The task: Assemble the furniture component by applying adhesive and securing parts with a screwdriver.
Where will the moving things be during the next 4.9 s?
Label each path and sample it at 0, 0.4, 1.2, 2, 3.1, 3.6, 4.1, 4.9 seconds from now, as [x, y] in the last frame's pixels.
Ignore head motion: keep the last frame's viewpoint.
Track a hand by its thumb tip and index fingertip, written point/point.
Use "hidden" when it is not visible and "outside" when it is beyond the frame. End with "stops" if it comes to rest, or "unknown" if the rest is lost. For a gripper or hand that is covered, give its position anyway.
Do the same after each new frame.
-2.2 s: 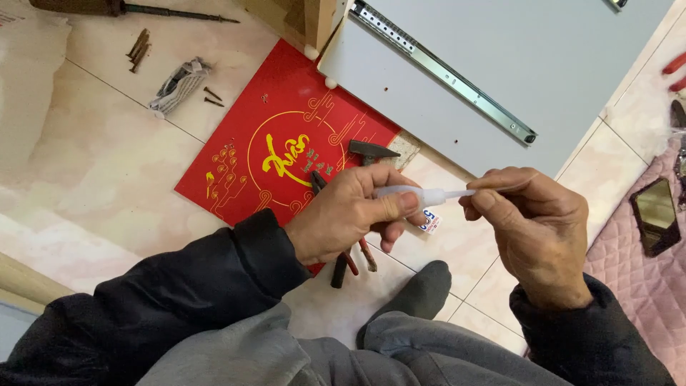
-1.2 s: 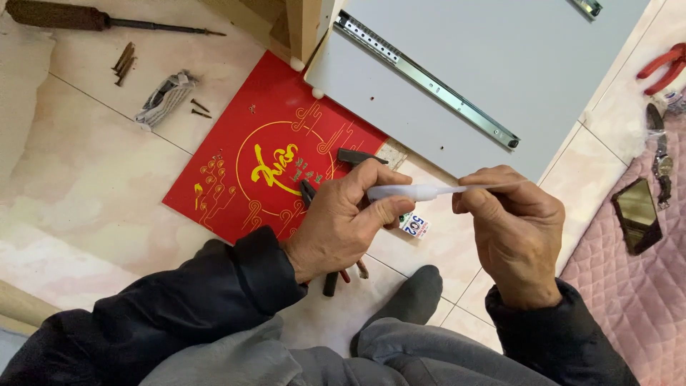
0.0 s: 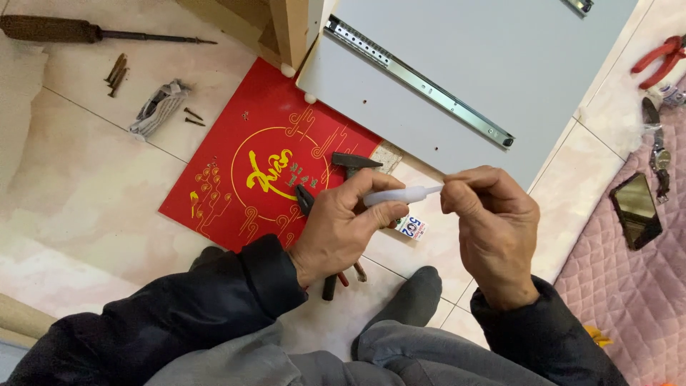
white glue bottle with thin nozzle: [399, 196] [402, 195] [566, 220] [554, 219] [543, 216] stops
small white 502 glue box: [407, 226] [407, 226] [407, 226] [407, 226] [391, 213] [399, 212] [398, 213] [385, 217]
left hand: [404, 209]/[403, 194] [400, 199]/[406, 184] [382, 235]/[384, 225] [360, 230]/[360, 227] [332, 218]/[327, 206] [321, 208]/[319, 207] [318, 214]/[315, 203] [324, 211]/[316, 208]
right hand: [452, 189]/[451, 185] [400, 213]/[407, 179] [564, 218]/[567, 223] [551, 218]/[557, 220] [401, 231]/[401, 209] [394, 225]/[407, 202] [392, 223]/[401, 205] [373, 237]/[389, 205]

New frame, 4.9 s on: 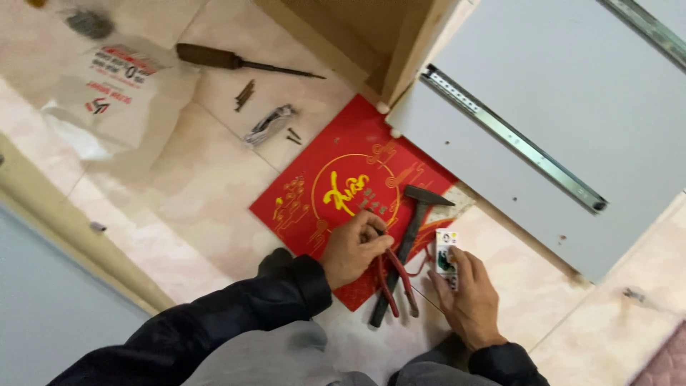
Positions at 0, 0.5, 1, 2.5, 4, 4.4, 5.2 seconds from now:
small white 502 glue box: [447, 257] [448, 256] [454, 267] [454, 267] [463, 259] [456, 267] [420, 277]
left hand: [391, 239]/[383, 234] [394, 247]/[390, 234] [399, 251]/[393, 240] [397, 251]/[391, 243] [391, 251]/[385, 242] [413, 250]/[408, 238] [437, 248]/[439, 244]
right hand: [432, 275]/[454, 247] [435, 270]/[455, 248] [498, 258]/[528, 249] [524, 256]/[530, 252] [450, 272]/[476, 244] [458, 276]/[460, 241] [454, 260]/[456, 243]

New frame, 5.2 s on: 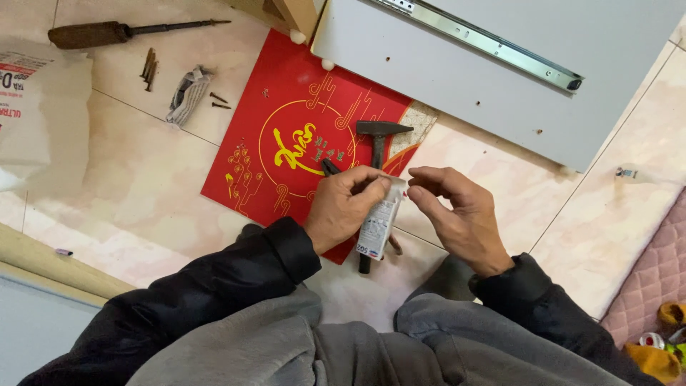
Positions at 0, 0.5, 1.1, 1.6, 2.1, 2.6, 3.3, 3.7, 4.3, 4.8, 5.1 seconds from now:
small white 502 glue box: [379, 220] [376, 222] [381, 210] [376, 208] [376, 204] [354, 197] [304, 165] stops
white cardboard flap scrap: hidden hidden hidden hidden hidden [404, 196] [420, 186] [426, 191] [438, 194] [437, 198] [437, 200]
left hand: [392, 184]/[396, 179] [396, 194]/[398, 187] [391, 202]/[391, 191] [392, 211]/[392, 202] [400, 210]/[398, 199] [394, 199]/[393, 193] [409, 186]/[402, 170] [419, 192]/[423, 186] [434, 198]/[432, 196] [436, 206]/[435, 188] [437, 205]/[433, 191]
right hand: [412, 192]/[411, 172] [412, 188]/[404, 192] [401, 199]/[394, 185] [399, 202]/[396, 206] [401, 197]/[397, 197] [412, 188]/[409, 190] [432, 180]/[433, 177] [430, 194]/[429, 186] [447, 193]/[447, 189] [449, 197]/[447, 194] [445, 200]/[439, 194]

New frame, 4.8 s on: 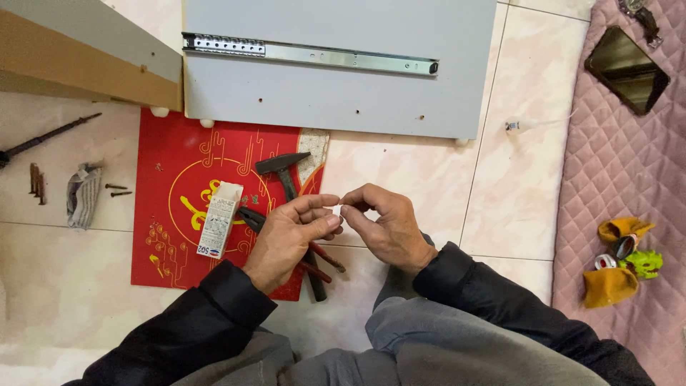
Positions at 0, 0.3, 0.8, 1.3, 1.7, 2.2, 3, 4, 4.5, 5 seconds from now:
white cardboard flap scrap: [337, 210] [336, 212] [333, 215] [329, 214] [328, 216] [327, 217] [324, 222] [325, 216] [328, 218] [332, 222]
left hand: [338, 218]/[338, 200] [338, 217]/[336, 204] [335, 220]/[333, 209] [334, 218]/[330, 203] [334, 219]/[331, 210] [332, 216]/[330, 212] [323, 214]/[329, 221] [322, 219]/[328, 217] [327, 218]/[331, 215] [329, 219]/[335, 215]
right hand: [345, 206]/[341, 204] [339, 210]/[334, 207] [337, 215]/[334, 215] [334, 214]/[330, 210] [330, 213]/[327, 216] [329, 215]/[326, 216] [327, 223]/[322, 212] [327, 220]/[325, 217] [328, 218]/[328, 212] [334, 221]/[334, 217]

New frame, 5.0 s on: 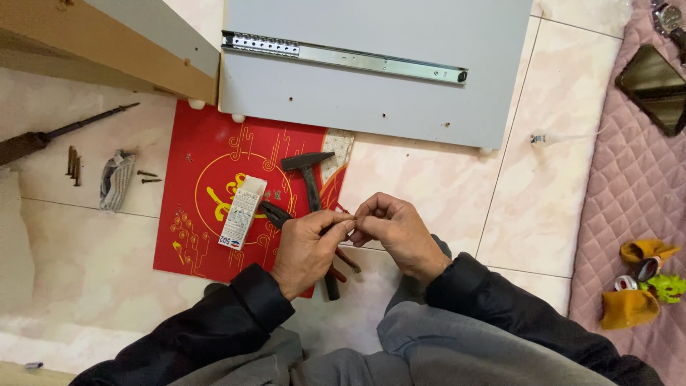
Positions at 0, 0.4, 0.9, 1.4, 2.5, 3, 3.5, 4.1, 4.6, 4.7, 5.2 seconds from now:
left hand: [351, 220]/[357, 217] [345, 217]/[351, 217] [345, 218]/[347, 211] [344, 214]/[351, 207] [343, 219]/[350, 214] [346, 221]/[350, 211] [343, 218]/[350, 214] [343, 219]/[346, 218] [349, 225]/[353, 222] [347, 222]/[353, 220] [294, 192]/[293, 185]
right hand: [355, 223]/[355, 219] [354, 226]/[351, 214] [351, 223]/[350, 211] [358, 213]/[348, 214] [351, 223]/[349, 214] [349, 223]/[347, 210] [355, 218]/[352, 209] [354, 219]/[352, 217] [360, 222]/[353, 228] [358, 219]/[353, 224] [365, 201]/[365, 197]

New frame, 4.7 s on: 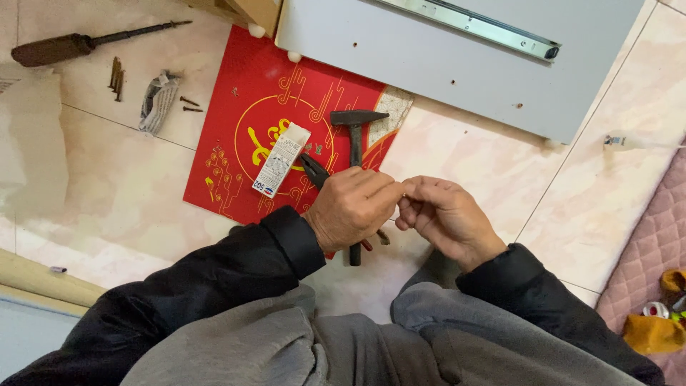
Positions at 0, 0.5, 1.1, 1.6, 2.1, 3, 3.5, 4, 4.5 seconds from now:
tiny white cardboard sliver: hidden [419, 167] [406, 178] [397, 182] [397, 181] [399, 194] [401, 193] hidden hidden
left hand: [399, 192]/[405, 190] [342, 149]/[342, 142] [406, 181]/[406, 177] [394, 179]/[399, 178] [397, 179]/[399, 177] [402, 194]/[398, 196] [408, 202]/[410, 202] [399, 204]/[402, 201] [384, 190]/[382, 203]
right hand: [406, 191]/[400, 195] [418, 173]/[419, 169] [407, 181]/[409, 175] [402, 183]/[398, 179] [401, 185]/[397, 179] [400, 193]/[399, 194] [404, 193]/[400, 192] [401, 198]/[400, 196] [395, 197]/[393, 194]

